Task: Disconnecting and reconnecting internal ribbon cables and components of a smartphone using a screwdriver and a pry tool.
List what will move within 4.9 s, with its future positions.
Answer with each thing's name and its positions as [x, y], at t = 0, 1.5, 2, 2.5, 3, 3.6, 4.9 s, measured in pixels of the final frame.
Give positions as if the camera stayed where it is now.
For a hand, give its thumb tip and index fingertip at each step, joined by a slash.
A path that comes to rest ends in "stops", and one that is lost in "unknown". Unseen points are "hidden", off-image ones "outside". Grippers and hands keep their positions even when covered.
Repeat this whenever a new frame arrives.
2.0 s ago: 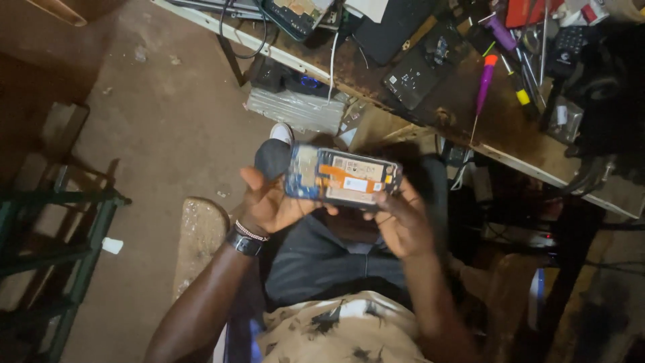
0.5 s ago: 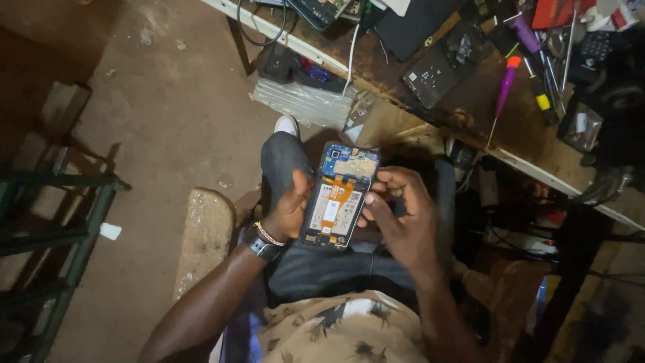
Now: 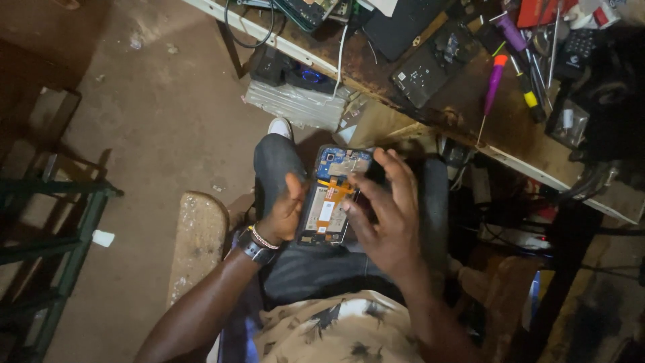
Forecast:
opened smartphone with blue board and orange ribbon cables: [335, 196] [332, 196] [332, 197] [331, 199] [331, 201] [331, 207] [332, 212]
left hand: [291, 175]/[340, 181] [297, 185]/[350, 180] [294, 187]/[353, 186] [292, 179]/[355, 184] [290, 185]/[354, 192] [281, 173]/[363, 174] [288, 179]/[362, 177]
right hand: [347, 198]/[352, 173] [374, 198]/[365, 176] [378, 190]/[365, 176] [374, 188]/[361, 176] [375, 190]/[368, 173] [512, 105]/[514, 108] [549, 86]/[539, 90]

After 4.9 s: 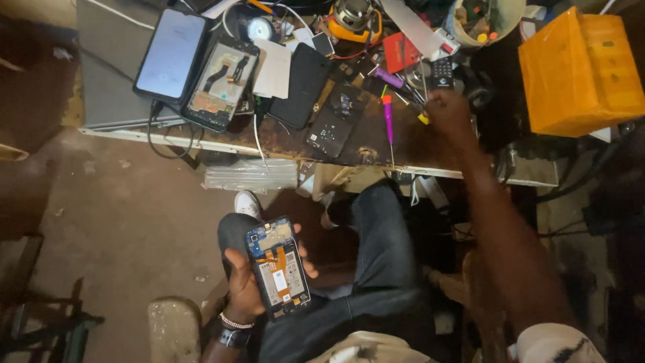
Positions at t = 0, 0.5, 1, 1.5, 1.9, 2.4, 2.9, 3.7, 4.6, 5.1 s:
opened smartphone with blue board and orange ribbon cables: [278, 268] [280, 267] [278, 268] [278, 267] [278, 267] [276, 268] [275, 266] [277, 264] [275, 263] [332, 309]
long thin metal pry tool: [423, 79] [427, 83] hidden hidden hidden hidden hidden hidden [440, 146] [467, 271]
left hand: [228, 253]/[298, 228] [231, 252]/[299, 227] [229, 253]/[297, 228] [231, 249]/[298, 228] [232, 251]/[298, 228] [228, 250]/[296, 227] [227, 249]/[295, 226] [230, 247]/[296, 224] [226, 246]/[295, 223] [269, 281]/[366, 258]
right hand: [431, 103]/[426, 109] [428, 94]/[428, 85] [431, 71]/[425, 83] [432, 94]/[430, 84] [424, 90]/[419, 83] [431, 102]/[418, 77] [435, 93]/[444, 81] [419, 90]/[424, 79] [429, 140]/[438, 164] [449, 267]/[451, 253]

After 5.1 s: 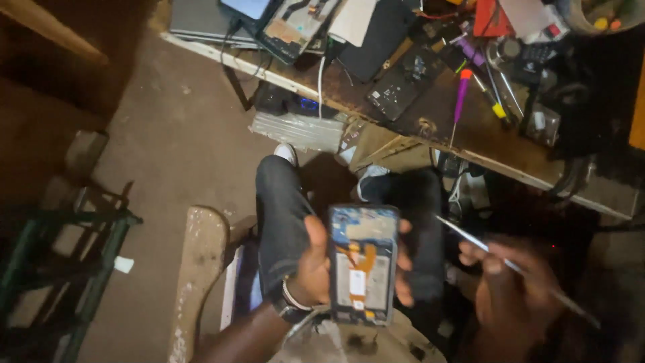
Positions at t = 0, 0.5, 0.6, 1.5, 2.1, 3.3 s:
opened smartphone with blue board and orange ribbon cables: [363, 265] [379, 283] [381, 286] [352, 255] [363, 265] [392, 263]
long thin metal pry tool: [516, 269] [525, 323] [530, 325] [527, 303] [514, 305] [554, 317]
left hand: [308, 222]/[408, 227] [313, 233]/[428, 236] [315, 241]/[428, 239] [274, 204]/[401, 204] [289, 217]/[412, 215] [328, 208]/[439, 264]
right hand: [493, 262]/[498, 250] [539, 349]/[512, 305] [534, 348]/[507, 302] [530, 316]/[497, 297] [537, 329]/[492, 275] [571, 317]/[640, 352]

